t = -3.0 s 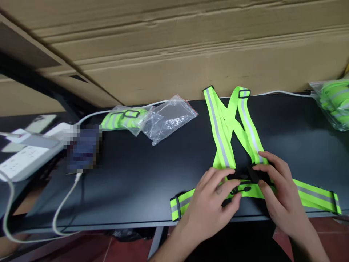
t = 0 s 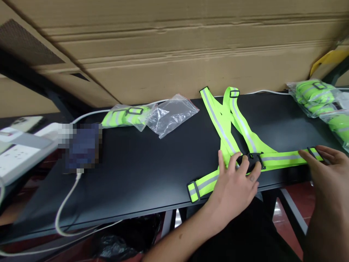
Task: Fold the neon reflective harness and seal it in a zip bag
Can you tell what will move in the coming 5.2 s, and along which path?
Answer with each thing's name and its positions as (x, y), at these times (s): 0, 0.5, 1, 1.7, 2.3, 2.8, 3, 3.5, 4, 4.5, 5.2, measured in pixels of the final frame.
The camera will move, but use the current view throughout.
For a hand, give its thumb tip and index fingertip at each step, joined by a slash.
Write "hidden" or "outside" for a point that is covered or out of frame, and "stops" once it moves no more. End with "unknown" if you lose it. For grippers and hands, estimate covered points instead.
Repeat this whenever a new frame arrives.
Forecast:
neon green reflective harness: (236, 144) (236, 145) (236, 146) (234, 144) (235, 142) (235, 147) (238, 145) (244, 134) (238, 138) (236, 143) (246, 156)
left hand: (259, 182)/(259, 165) (259, 183)/(259, 166) (259, 184)/(259, 167) (259, 184)/(259, 167) (239, 178)/(245, 171) (201, 196)/(202, 182) (234, 170)/(225, 151) (281, 166)/(274, 156) (266, 169)/(264, 170) (236, 175)/(237, 160) (237, 199)/(245, 185)

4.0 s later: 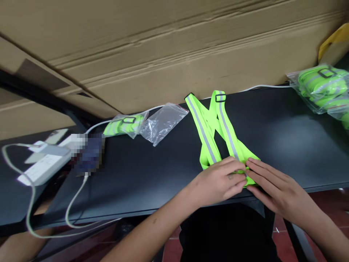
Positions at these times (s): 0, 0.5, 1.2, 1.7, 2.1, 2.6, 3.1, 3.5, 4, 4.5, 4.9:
neon green reflective harness: (221, 144) (218, 150) (226, 166) (224, 151) (220, 144) (220, 151) (219, 153) (224, 149) (221, 154) (224, 167) (223, 159)
left hand: (246, 182)/(246, 182) (213, 187)/(212, 171) (211, 213)/(218, 200) (211, 170)/(216, 171) (214, 159)/(207, 153) (214, 198)/(208, 170) (206, 177)/(210, 169) (210, 152)/(210, 149) (220, 200)/(213, 167) (216, 190)/(215, 179) (214, 162)/(213, 158)
right hand: (254, 185)/(245, 172) (245, 198)/(233, 182) (250, 212)/(235, 205) (234, 173)/(236, 165) (231, 165)/(234, 161) (233, 198)/(233, 174) (225, 177)/(234, 171) (225, 145)/(234, 146) (229, 190)/(232, 160) (229, 189)/(242, 176) (225, 162)/(229, 154)

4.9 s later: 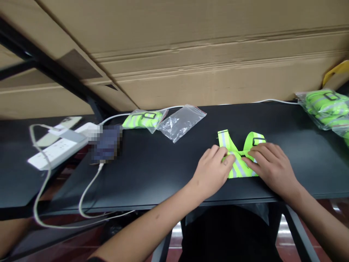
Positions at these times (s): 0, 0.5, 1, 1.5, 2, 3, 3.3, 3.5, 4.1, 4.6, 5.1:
neon green reflective harness: (240, 159) (247, 187) (241, 161) (243, 173) (254, 191) (270, 157) (270, 150) (275, 159) (268, 170) (261, 157) (262, 158)
clear zip bag with red seal: (182, 122) (182, 122) (182, 122) (182, 122) (206, 151) (216, 156) (223, 156) (222, 154) (218, 156) (216, 154) (216, 151)
left hand: (233, 161)/(230, 158) (241, 201)/(238, 186) (231, 148)/(230, 142) (209, 139)/(212, 136) (213, 178)/(209, 148) (234, 177)/(228, 135) (233, 176)/(238, 138) (233, 174)/(238, 137) (233, 177)/(239, 150) (232, 167)/(234, 145) (233, 163)/(233, 140)
right hand: (243, 161)/(247, 154) (251, 197)/(254, 186) (243, 148)/(242, 142) (234, 191)/(227, 166) (260, 192)/(239, 183) (263, 165)/(264, 146) (265, 156)/(259, 143) (268, 150)/(259, 156) (254, 164)/(253, 175) (248, 146)/(251, 155) (248, 151)/(247, 157)

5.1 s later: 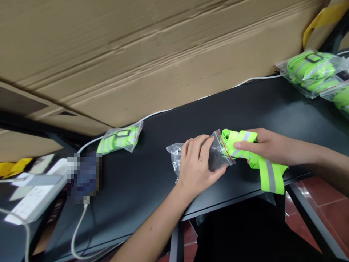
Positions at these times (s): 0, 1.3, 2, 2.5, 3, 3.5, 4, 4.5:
neon green reflective harness: (251, 151) (233, 159) (225, 160) (211, 161) (205, 168) (210, 152) (200, 142) (198, 145)
clear zip bag with red seal: (201, 155) (201, 164) (205, 164) (202, 166) (202, 169) (207, 147) (192, 139) (188, 139)
left hand: (224, 162)/(215, 139) (234, 172)/(221, 143) (236, 173)/(227, 143) (238, 174)/(225, 140) (215, 151)/(208, 151) (201, 124)/(208, 119) (193, 114)/(196, 113) (189, 115)/(193, 114)
right hand: (234, 148)/(237, 152) (240, 184)/(232, 154) (242, 171)/(230, 159) (238, 168)/(222, 163) (231, 169)/(215, 161) (214, 133)/(206, 137) (209, 103)/(213, 101) (209, 107)/(214, 114)

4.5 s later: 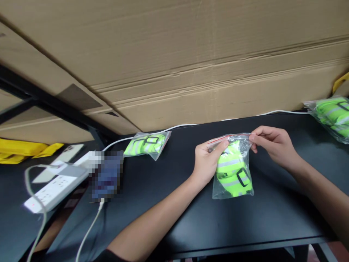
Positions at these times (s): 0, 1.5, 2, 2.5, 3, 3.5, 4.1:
neon green reflective harness: (233, 171) (237, 169) (243, 183) (243, 181) (239, 171) (243, 185) (250, 195)
clear zip bag with red seal: (232, 167) (237, 167) (242, 179) (242, 177) (239, 169) (242, 181) (249, 192)
left hand: (230, 141)/(230, 139) (224, 141)/(224, 144) (241, 151)/(242, 151) (234, 151)/(231, 152) (226, 143)/(226, 145) (237, 154)/(233, 157) (242, 159)/(240, 162)
right hand: (249, 137)/(252, 143) (252, 141)/(253, 146) (246, 151)/(247, 154) (251, 152)/(252, 153) (256, 143)/(260, 149) (246, 156)/(250, 160) (246, 161)/(248, 163)

